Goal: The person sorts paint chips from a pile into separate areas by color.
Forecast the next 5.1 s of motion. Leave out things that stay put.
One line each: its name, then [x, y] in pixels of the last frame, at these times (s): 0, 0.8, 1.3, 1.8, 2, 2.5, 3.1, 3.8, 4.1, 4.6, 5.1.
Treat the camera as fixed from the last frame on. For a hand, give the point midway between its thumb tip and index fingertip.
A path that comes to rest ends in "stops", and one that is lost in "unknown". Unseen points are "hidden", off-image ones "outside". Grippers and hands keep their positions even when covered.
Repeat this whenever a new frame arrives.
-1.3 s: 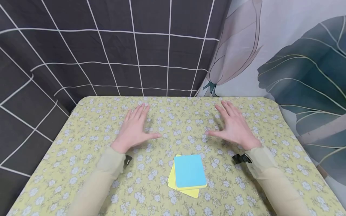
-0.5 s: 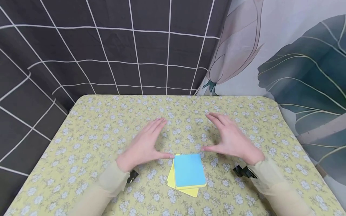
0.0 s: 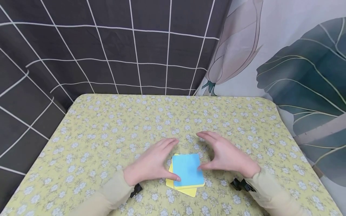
blue square paint chip: [188, 170] [187, 170] [188, 166] [190, 147] [192, 135] [199, 119] stops
left hand: [181, 160] [182, 170] [183, 168] [184, 147] [187, 135] [195, 119] [195, 120] [190, 130] [187, 140] [183, 160] [181, 173]
right hand: [200, 151] [197, 172] [198, 167] [200, 148] [202, 135] [207, 120] [208, 121] [205, 131] [204, 138] [200, 155] [197, 169]

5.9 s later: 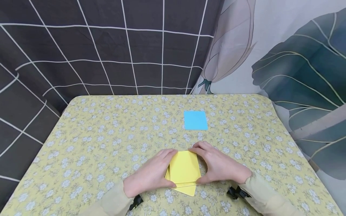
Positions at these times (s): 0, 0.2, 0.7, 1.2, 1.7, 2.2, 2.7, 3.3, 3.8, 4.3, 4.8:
yellow square paint chip: [184, 167] [181, 162] [167, 141] [157, 122] stops
left hand: [179, 169] [175, 164] [162, 142] [152, 123] [152, 123] [155, 118] [161, 124] [171, 140] [179, 154] [183, 165] [182, 174]
right hand: [194, 168] [190, 162] [176, 140] [167, 122] [165, 122] [166, 118] [173, 123] [186, 134] [192, 146] [195, 158] [194, 170]

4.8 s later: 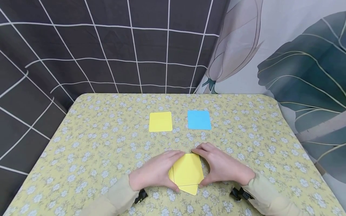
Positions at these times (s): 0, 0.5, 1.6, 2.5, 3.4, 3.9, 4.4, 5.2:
yellow square paint chip: [188, 169] [188, 169] [175, 145] [159, 117] stops
left hand: [185, 173] [184, 172] [170, 147] [155, 118] [156, 121] [159, 122] [168, 130] [181, 152]
right hand: [197, 169] [197, 170] [184, 146] [169, 117] [168, 120] [172, 121] [183, 128] [195, 150]

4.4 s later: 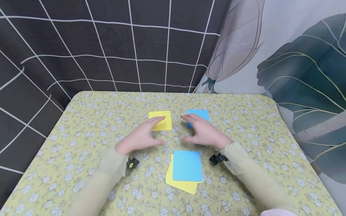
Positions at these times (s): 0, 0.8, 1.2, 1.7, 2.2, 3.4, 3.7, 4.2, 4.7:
blue square paint chip: [188, 166] [188, 166] [188, 166] [187, 166] [187, 166] [192, 140] [195, 127] [199, 116] [199, 119]
left hand: [167, 130] [180, 152] [183, 162] [182, 165] [182, 166] [188, 139] [191, 126] [195, 115] [196, 119]
right hand: [182, 128] [194, 150] [196, 160] [195, 168] [196, 168] [202, 140] [205, 128] [208, 117] [207, 119]

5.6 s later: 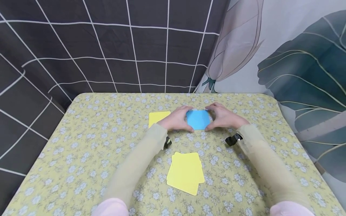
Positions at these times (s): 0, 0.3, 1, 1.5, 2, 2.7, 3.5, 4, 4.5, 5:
yellow square paint chip: [188, 168] [188, 168] [188, 168] [188, 168] [188, 168] [187, 168] [180, 153] [171, 135] [162, 119] [160, 118]
left hand: [196, 119] [194, 118] [187, 140] [184, 159] [185, 171] [184, 171] [176, 154] [166, 135] [158, 120] [156, 118]
right hand: [208, 119] [207, 117] [206, 134] [201, 150] [198, 164] [197, 170] [190, 153] [181, 135] [171, 119] [168, 117]

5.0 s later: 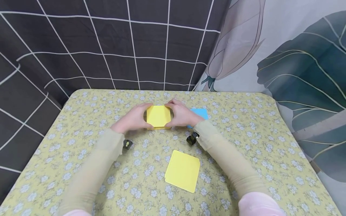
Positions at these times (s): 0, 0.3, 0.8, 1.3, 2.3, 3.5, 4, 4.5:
left hand: [155, 115] [155, 119] [154, 118] [157, 118] [166, 134] [179, 169] [180, 168] [181, 167]
right hand: [167, 115] [166, 118] [166, 118] [168, 116] [182, 127] [195, 161] [192, 173] [192, 172]

